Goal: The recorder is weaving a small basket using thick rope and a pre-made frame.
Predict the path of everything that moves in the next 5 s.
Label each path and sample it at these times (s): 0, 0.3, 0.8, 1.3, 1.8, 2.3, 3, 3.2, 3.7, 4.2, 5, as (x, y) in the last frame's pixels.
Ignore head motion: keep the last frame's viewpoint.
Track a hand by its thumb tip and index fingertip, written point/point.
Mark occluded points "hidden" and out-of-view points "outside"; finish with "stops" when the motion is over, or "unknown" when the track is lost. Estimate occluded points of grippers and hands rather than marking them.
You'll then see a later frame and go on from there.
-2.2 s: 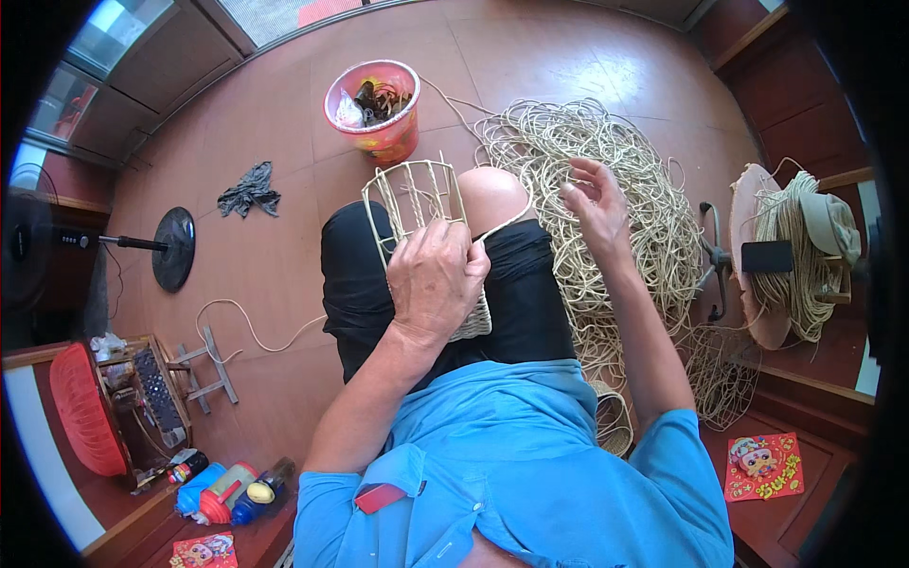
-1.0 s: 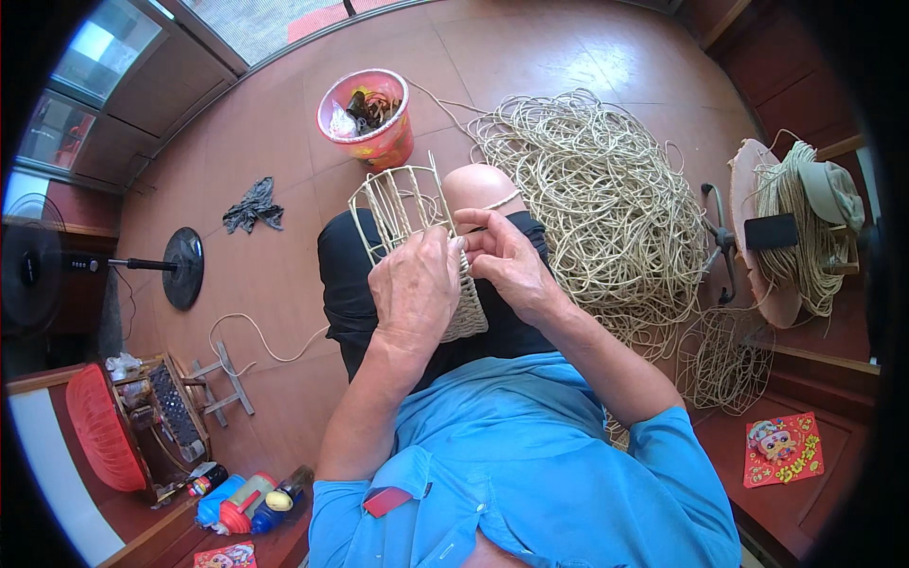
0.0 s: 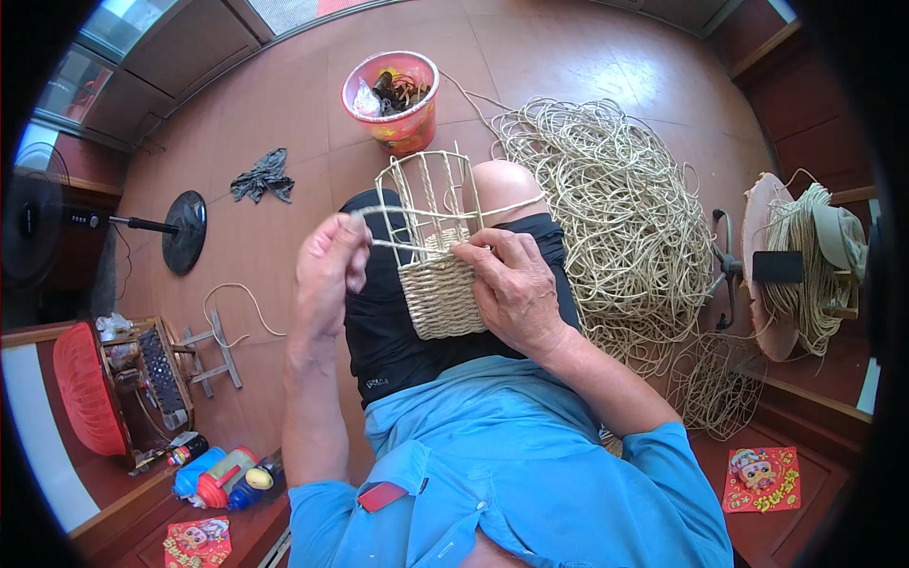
long beige rope strand: (372, 213) (437, 177) (445, 193) (449, 211) (417, 202) (347, 246) (390, 223) (398, 229) (364, 248) (341, 256) (352, 241)
left hand: (359, 214)/(370, 236) (420, 144)/(431, 151) (439, 243)/(422, 189) (442, 241)/(411, 186) (403, 254)/(387, 215) (341, 251)/(336, 247) (394, 240)/(388, 221) (398, 243)/(389, 218) (340, 248)/(357, 230) (312, 243)/(334, 237) (344, 251)/(340, 247)
right hand: (483, 273)/(460, 244) (461, 289)/(460, 246) (452, 284)/(458, 247) (459, 276)/(458, 250) (459, 277)/(460, 251) (432, 284)/(415, 255) (418, 286)/(417, 264) (418, 287)/(417, 262) (411, 286)/(407, 262) (395, 279)/(404, 278) (395, 280)/(401, 279)

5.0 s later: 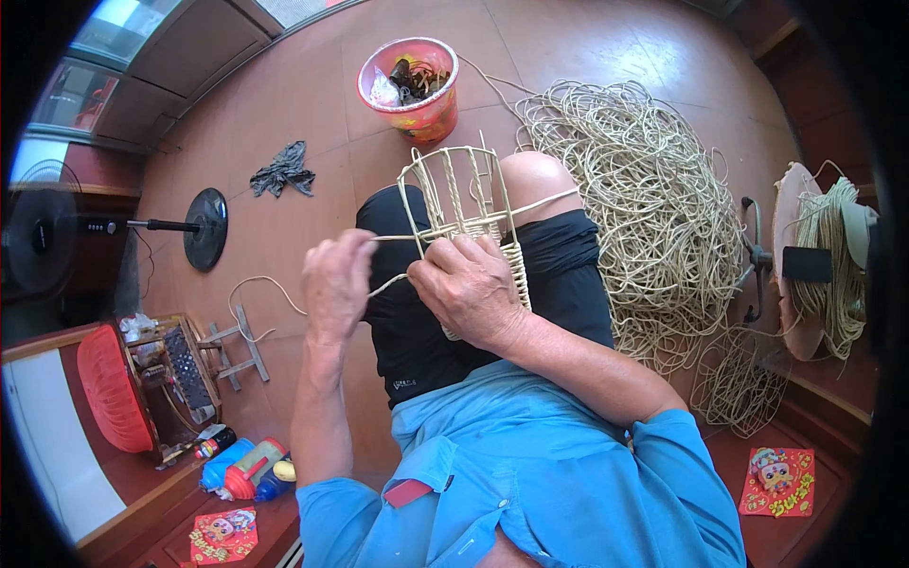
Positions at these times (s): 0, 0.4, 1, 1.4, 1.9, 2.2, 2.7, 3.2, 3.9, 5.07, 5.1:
long beige rope strand: (375, 240) (372, 242) (298, 267) (346, 236) (288, 267) (326, 261) (353, 266) (276, 323) (387, 246) (265, 286) (264, 287)
left hand: (368, 250)/(363, 246) (371, 248)/(368, 229) (272, 265)/(271, 263) (410, 248)/(408, 241) (259, 265)/(262, 271) (286, 240)/(283, 230) (370, 266)/(368, 265) (218, 328)/(208, 324) (370, 256)/(365, 262) (187, 315)/(189, 322) (179, 330)/(182, 337)

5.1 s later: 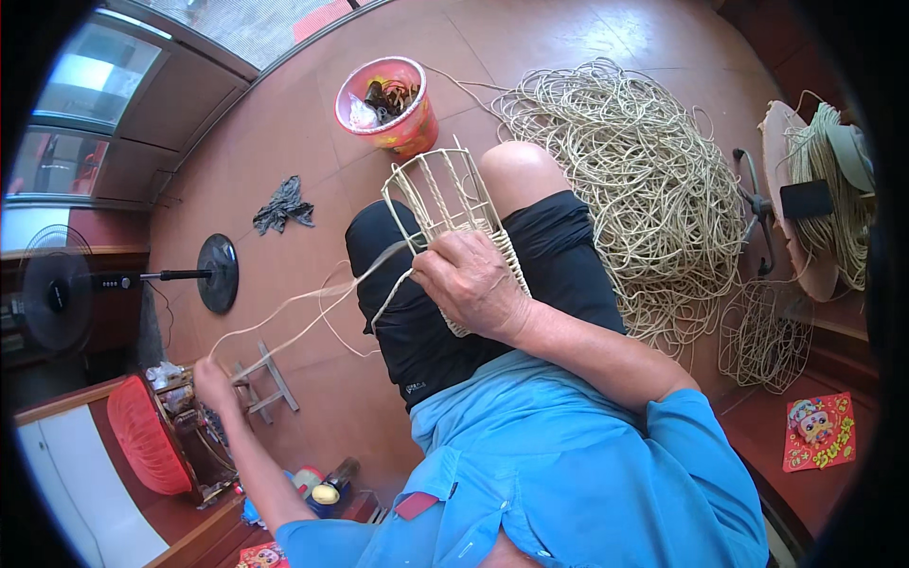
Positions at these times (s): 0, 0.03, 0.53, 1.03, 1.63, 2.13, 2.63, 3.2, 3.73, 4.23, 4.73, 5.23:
long beige rope strand: (277, 315) (276, 316) (371, 321) (379, 239) (376, 241) (377, 256) (317, 338) (397, 288) (316, 336) (402, 295) (317, 338) (399, 310)
left hand: (209, 355)/(212, 361) (204, 370)/(207, 377) (351, 337)/(358, 334) (404, 247)/(404, 245) (420, 249)/(417, 250) (397, 262)/(394, 258) (246, 384)/(256, 385) (396, 286)/(386, 262) (258, 383)/(258, 387) (381, 303)/(372, 280) (252, 359)/(253, 362) (400, 335)/(397, 317)
right hand: (422, 278)/(425, 269) (421, 277)/(425, 268) (425, 261)/(426, 250) (430, 266)/(434, 262) (431, 268)/(434, 259) (423, 274)/(421, 259) (412, 277)/(419, 269) (431, 261)/(430, 251) (429, 262)/(433, 254) (432, 262)/(432, 254) (431, 261)/(434, 253) (435, 241)/(437, 235)

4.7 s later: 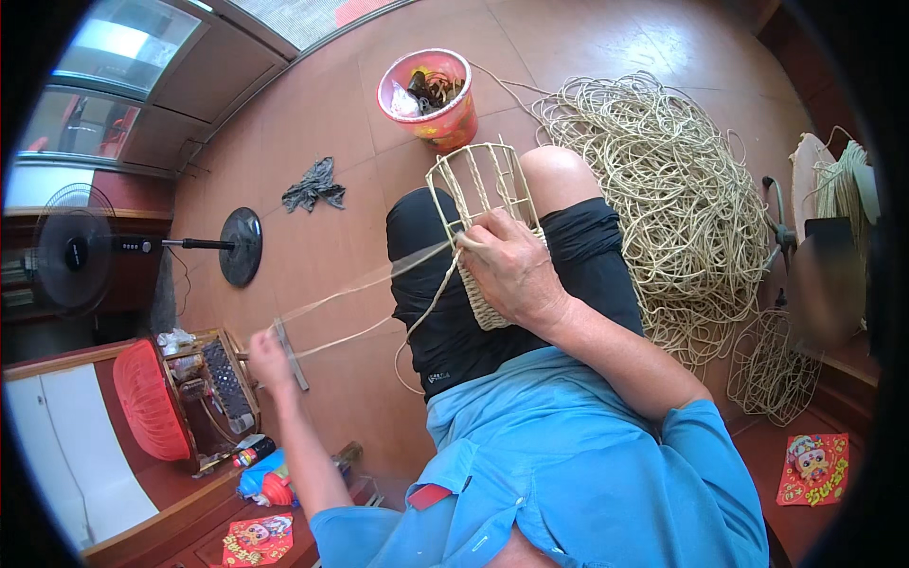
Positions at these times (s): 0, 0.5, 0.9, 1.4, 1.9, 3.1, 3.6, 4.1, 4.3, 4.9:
long beige rope strand: (341, 319) (429, 299) (422, 265) (424, 255) (433, 253) (572, 155) (531, 188) (509, 199) (510, 206) (550, 197)
left hand: (270, 334)/(270, 337) (427, 324)/(426, 306) (464, 263)/(462, 245) (470, 265)/(467, 252) (476, 258)/(473, 246) (506, 231)/(500, 228) (514, 243)/(510, 233) (519, 249)/(510, 238) (518, 250)/(509, 237) (535, 240)/(528, 226)
right hand: (467, 254)/(471, 246) (473, 234)/(476, 228) (473, 227)/(478, 221) (466, 231)/(473, 218) (483, 235)/(466, 204) (659, 144)/(662, 124) (557, 239)/(556, 190) (523, 222)/(535, 177) (533, 216)/(536, 187) (573, 195)/(574, 184)

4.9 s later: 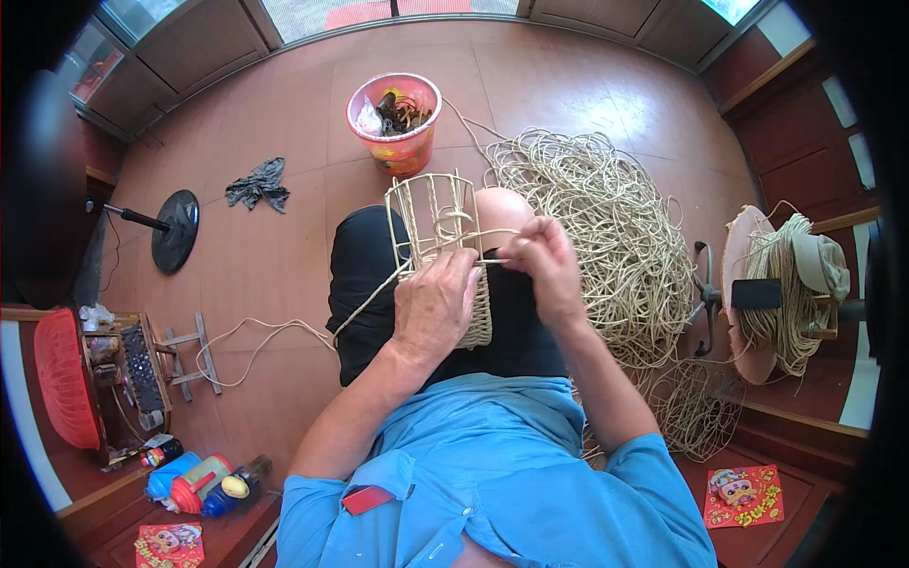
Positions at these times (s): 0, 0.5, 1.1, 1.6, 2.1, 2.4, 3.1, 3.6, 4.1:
long beige rope strand: (497, 234) (608, 251) (485, 252) (605, 251) (485, 250) (589, 241) (524, 237) (507, 234) (499, 233)
left hand: (477, 272)/(473, 258) (482, 264)/(474, 266) (478, 262)/(469, 263) (484, 262)/(473, 263) (480, 259)/(469, 260) (483, 260)/(470, 263) (476, 254)/(464, 261) (473, 253)/(462, 257) (438, 246)/(434, 247)
right hand: (519, 236)/(521, 225) (753, 248)/(757, 253) (504, 259)/(498, 248) (742, 246)/(742, 247) (512, 250)/(504, 243) (698, 249)/(697, 247) (542, 280)/(537, 260) (488, 269)/(484, 247) (483, 258)/(484, 246)

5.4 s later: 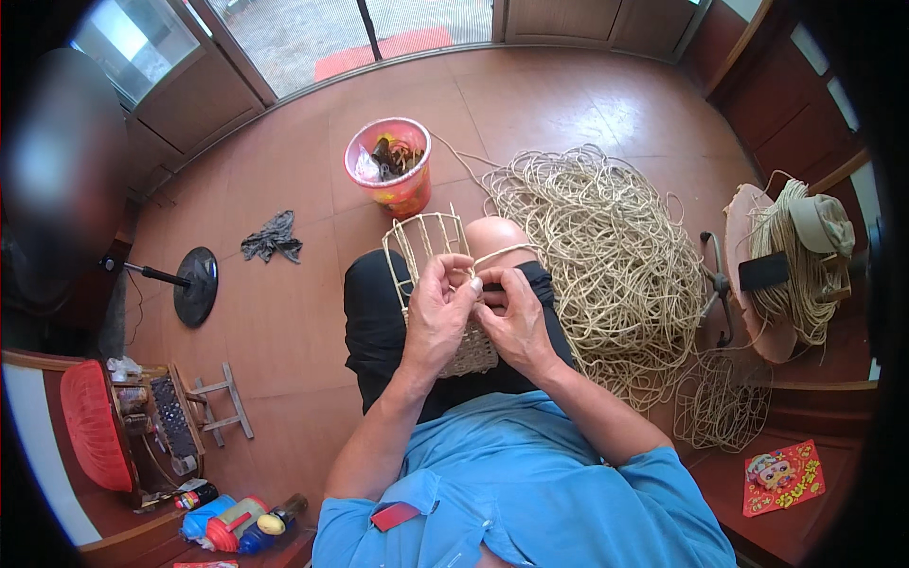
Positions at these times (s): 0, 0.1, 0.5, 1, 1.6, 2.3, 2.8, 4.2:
long beige rope strand: (483, 261) (478, 264) (416, 291) (466, 361) (504, 393) (512, 387) (513, 387) (522, 275)
left hand: (474, 277)/(467, 263) (464, 277)/(458, 259) (206, 307)/(222, 294) (150, 436)/(156, 435) (311, 347)/(312, 337) (429, 346)/(431, 347) (404, 344)/(388, 328) (480, 321)/(467, 318)
right hand: (471, 302)/(478, 282) (466, 309)/(473, 289) (527, 270)/(539, 252) (723, 216)/(730, 219) (588, 265)/(586, 245) (504, 295)/(495, 290) (491, 298)/(483, 290) (486, 316)/(488, 295)

